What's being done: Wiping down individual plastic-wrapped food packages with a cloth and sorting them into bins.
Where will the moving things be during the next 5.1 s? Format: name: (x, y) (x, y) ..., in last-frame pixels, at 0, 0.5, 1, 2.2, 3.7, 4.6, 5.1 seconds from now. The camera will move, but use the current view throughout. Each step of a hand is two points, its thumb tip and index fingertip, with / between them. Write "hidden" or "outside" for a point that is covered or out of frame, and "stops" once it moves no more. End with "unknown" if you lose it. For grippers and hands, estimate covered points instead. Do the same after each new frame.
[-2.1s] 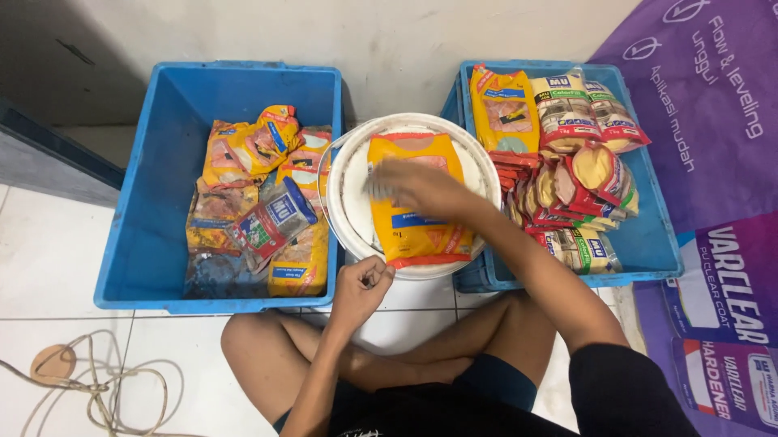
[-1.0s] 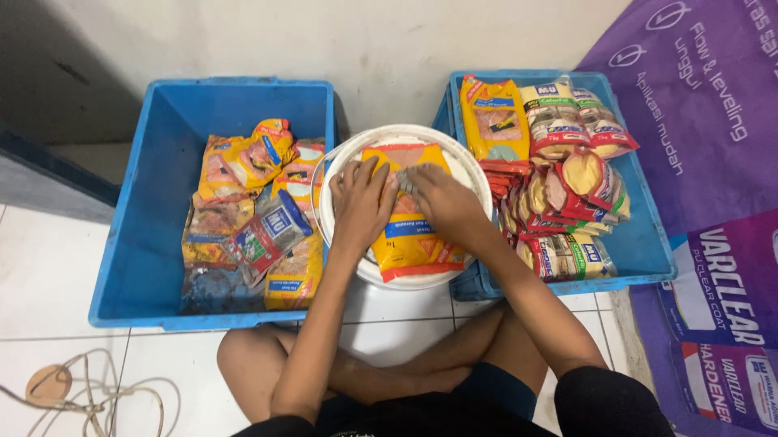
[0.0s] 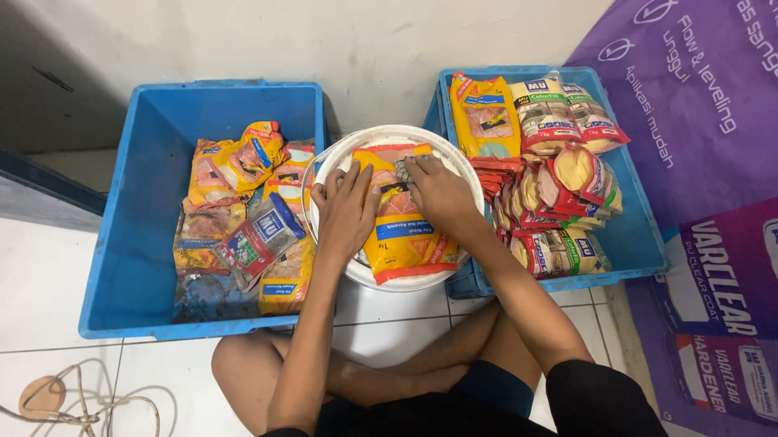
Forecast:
grey wiping cloth: (407, 169) (406, 169) (399, 190) (397, 209) (409, 210) (400, 168) (431, 216)
left hand: (375, 185)/(372, 168) (381, 188)/(373, 170) (379, 185)/(373, 167) (381, 185)/(374, 164) (388, 188)/(372, 166) stops
right hand: (409, 186)/(404, 165) (410, 185)/(404, 164) (403, 206)/(397, 183) (400, 231)/(390, 207) (416, 235)/(411, 206) (406, 185)/(400, 162) (425, 236)/(440, 213)

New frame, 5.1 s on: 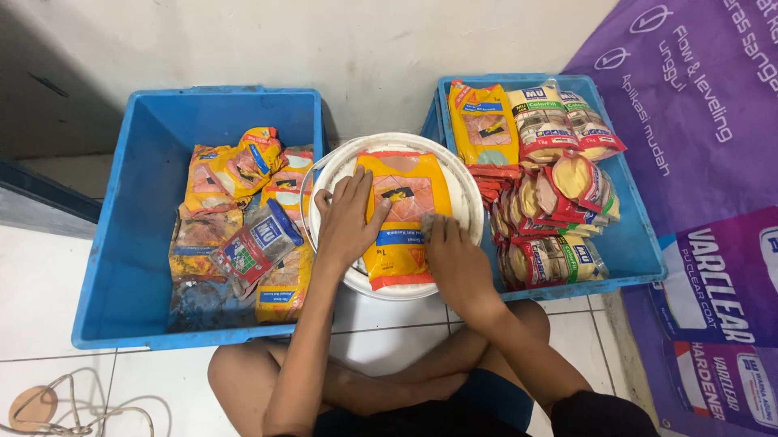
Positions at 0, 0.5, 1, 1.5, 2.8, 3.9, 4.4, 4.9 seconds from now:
grey wiping cloth: (432, 225) (418, 168) (425, 220) (418, 164) (414, 163) (402, 189) (402, 179) (390, 224)
right hand: (426, 245)/(440, 221) (419, 184)/(424, 171) (423, 238)/(432, 215) (418, 178)/(423, 159) (419, 188)/(417, 157) (406, 210)/(403, 182) (410, 196)/(406, 173) (400, 241)/(387, 213)

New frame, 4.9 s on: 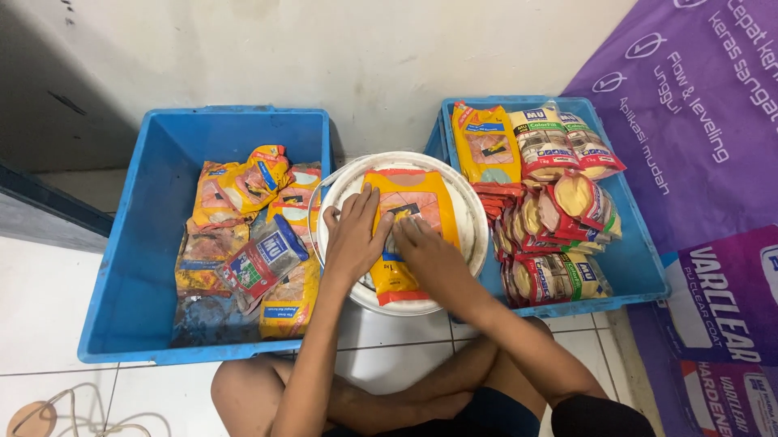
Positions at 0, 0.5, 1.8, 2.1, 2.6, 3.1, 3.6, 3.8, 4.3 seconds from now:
grey wiping cloth: (396, 240) (397, 185) (386, 203) (385, 200) (385, 237) (382, 200) (379, 265) (374, 192) (390, 194)
left hand: (392, 211)/(380, 190) (392, 210)/(381, 190) (383, 206)/(378, 183) (383, 207)/(376, 182) (382, 207)/(378, 184) (379, 207)/(377, 185) (374, 206)/(374, 184) (370, 208)/(371, 180) (385, 211)/(379, 191)
right hand: (406, 258)/(393, 230) (404, 206)/(396, 180) (390, 223)/(376, 211) (392, 204)/(378, 190) (389, 249)/(373, 239) (387, 208)/(370, 194) (386, 265)/(371, 260) (379, 204)/(364, 189) (387, 204)/(378, 179)

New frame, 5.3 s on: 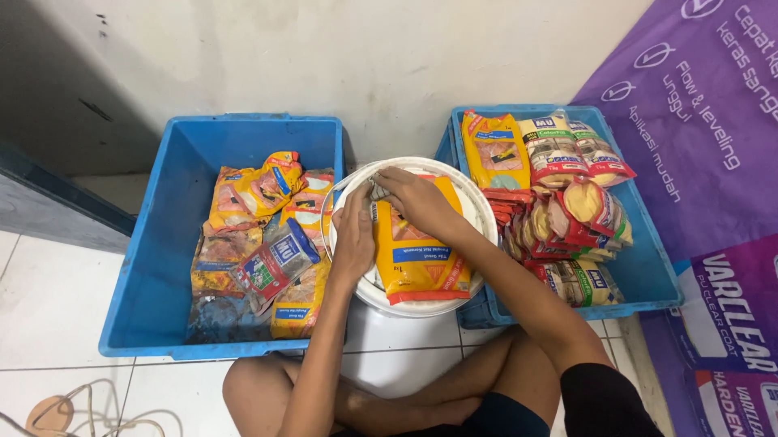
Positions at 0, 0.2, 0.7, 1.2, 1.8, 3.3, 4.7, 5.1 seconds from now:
grey wiping cloth: (379, 191) (384, 232) (382, 187) (394, 179) (451, 207) (416, 185) (446, 267) (441, 186)
left hand: (358, 206)/(372, 181) (364, 202)/(371, 181) (381, 206)/(364, 178) (391, 208)/(371, 179) (397, 210)/(393, 198) (401, 213)/(394, 199) (398, 211)/(394, 196) (395, 210)/(394, 197)
right hand: (389, 199)/(377, 183) (389, 243)/(379, 232) (391, 198)/(380, 180) (398, 190)/(404, 184) (450, 220)/(456, 205) (424, 195)/(419, 178) (463, 284)/(449, 256) (446, 196)/(438, 176)

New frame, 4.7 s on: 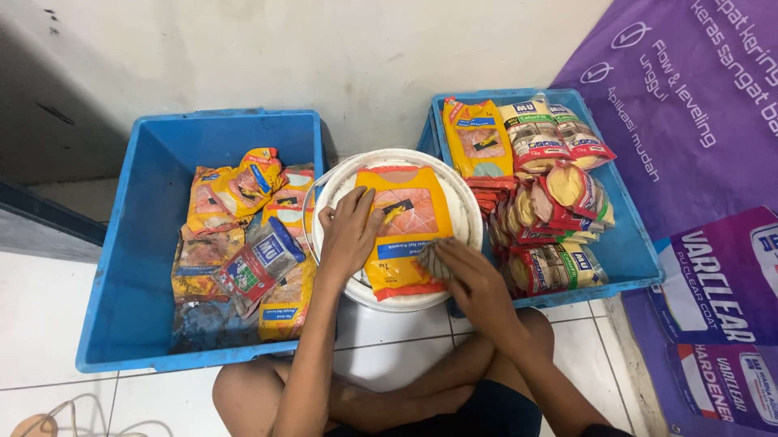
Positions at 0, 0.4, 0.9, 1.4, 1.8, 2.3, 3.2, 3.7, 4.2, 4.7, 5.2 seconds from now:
grey wiping cloth: (433, 260) (424, 177) (414, 284) (414, 282) (374, 285) (391, 192) (368, 180) (387, 209) (371, 200) (363, 208) (382, 184)
left hand: (380, 206)/(376, 190) (378, 205)/(376, 191) (379, 208)/(377, 191) (378, 207)/(378, 192) (375, 209)/(375, 191) (374, 206)/(372, 187) (373, 203)/(349, 171) (373, 202)/(349, 171) (362, 200)/(341, 169) (359, 207)/(345, 167) (358, 218)/(351, 171)
right hand: (450, 276)/(435, 249) (430, 187)/(421, 167) (426, 297)/(411, 278) (427, 297)/(406, 280) (387, 291)/(366, 274) (404, 199)/(391, 181) (385, 186)/(365, 175) (397, 223)/(396, 216) (383, 202)/(365, 194) (367, 222)/(358, 215) (394, 190)/(379, 173)

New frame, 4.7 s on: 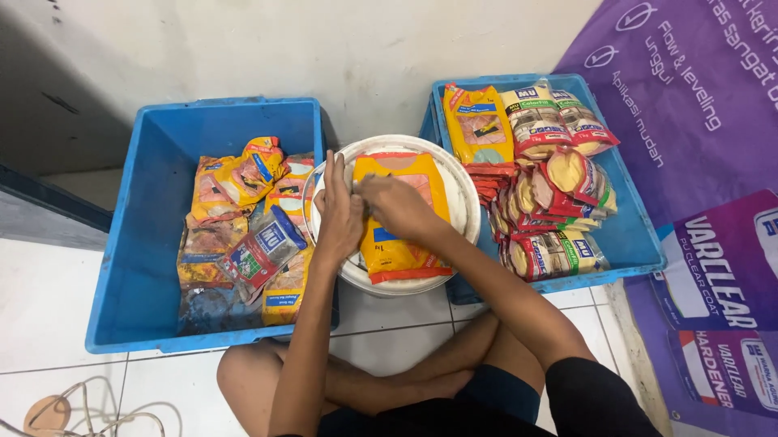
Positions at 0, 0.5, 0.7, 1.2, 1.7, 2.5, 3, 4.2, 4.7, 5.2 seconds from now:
grey wiping cloth: (362, 194) (382, 170) (410, 167) (415, 160) (419, 239) (419, 220) (413, 201) (393, 210) (393, 191) (390, 269)
left hand: (356, 191)/(343, 152) (355, 202)/(350, 157) (361, 201)/(356, 159) (372, 197)/(358, 163) (365, 201)/(356, 163) stops
right hand: (367, 207)/(358, 201) (394, 176)/(378, 159) (417, 178)/(411, 159) (428, 168)/(412, 152) (432, 242)/(423, 239) (433, 232)/(423, 215) (427, 210)/(415, 193) (409, 217)/(390, 203) (406, 201)/(391, 183) (404, 275)/(381, 265)

